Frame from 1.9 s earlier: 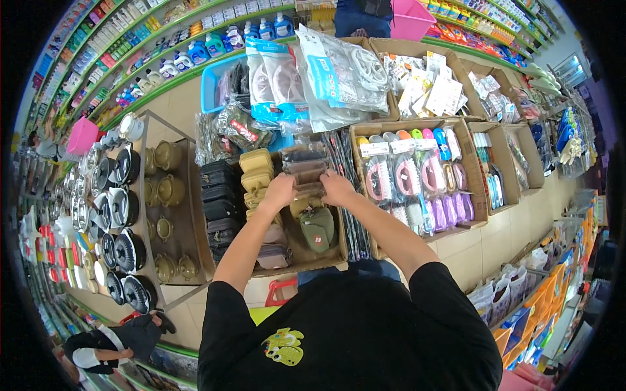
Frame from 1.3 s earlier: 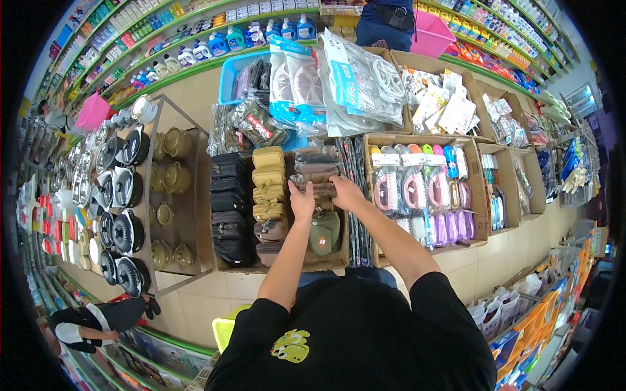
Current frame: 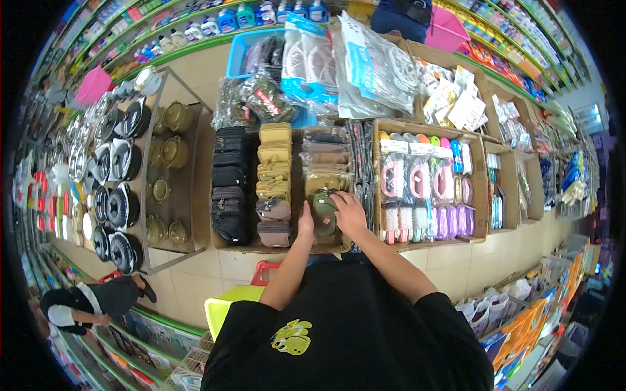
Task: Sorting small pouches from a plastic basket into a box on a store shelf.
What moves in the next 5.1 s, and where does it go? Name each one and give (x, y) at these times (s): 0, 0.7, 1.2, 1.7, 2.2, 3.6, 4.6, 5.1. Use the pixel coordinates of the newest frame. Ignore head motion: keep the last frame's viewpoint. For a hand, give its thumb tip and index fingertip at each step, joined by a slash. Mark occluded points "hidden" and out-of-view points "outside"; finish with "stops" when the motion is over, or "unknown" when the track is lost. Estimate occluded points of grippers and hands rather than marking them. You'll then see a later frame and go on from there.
left hand: (304, 201)/(310, 206) (290, 248)/(292, 242) (256, 220)/(264, 215) (263, 213)/(275, 213) (262, 213)/(275, 213) (265, 170)/(255, 161) (283, 160)/(265, 143) (284, 159)/(266, 142)
right hand: (337, 214)/(333, 197) (343, 212)/(344, 195) (305, 209)/(306, 220) (301, 210)/(288, 218) (298, 209)/(291, 218) (298, 148)/(302, 137) (291, 141)/(283, 126) (291, 140)/(282, 126)

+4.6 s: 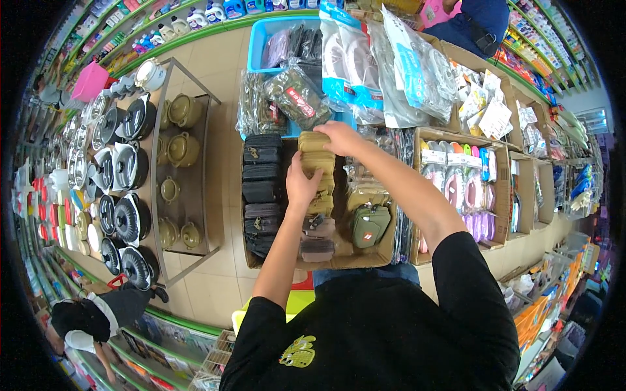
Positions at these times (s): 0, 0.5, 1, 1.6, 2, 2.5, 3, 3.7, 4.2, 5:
left hand: (321, 170)/(299, 151) (321, 170)/(299, 150) (299, 198)/(284, 187) (307, 202)/(292, 190) (303, 193)/(291, 182) (304, 188)/(297, 175) (301, 200)/(291, 189) (303, 213)/(292, 206) (305, 218)/(294, 210) (319, 252)/(302, 234)
right hand: (325, 147)/(316, 130) (325, 146)/(315, 130) (336, 163)/(335, 144) (329, 168)/(326, 150) (332, 175)/(335, 158) (332, 187)/(335, 174) (328, 204)/(337, 192) (329, 216)/(340, 206) (329, 217)/(336, 209) (328, 248)/(332, 241)

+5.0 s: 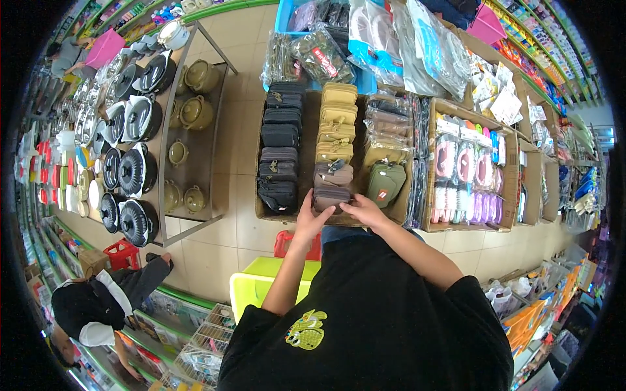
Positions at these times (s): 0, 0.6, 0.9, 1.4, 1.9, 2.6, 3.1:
left hand: (332, 207)/(315, 189) (328, 209)/(309, 190) (308, 206)/(286, 188) (301, 179)/(265, 162) (298, 178)/(269, 160) (289, 202)/(260, 186) (290, 202)/(259, 186)
right hand: (341, 204)/(345, 200) (341, 204)/(345, 201) (344, 205)/(350, 198) (351, 209)/(355, 203) (353, 210)/(357, 203) (386, 222)/(388, 215) (387, 223)/(389, 214)

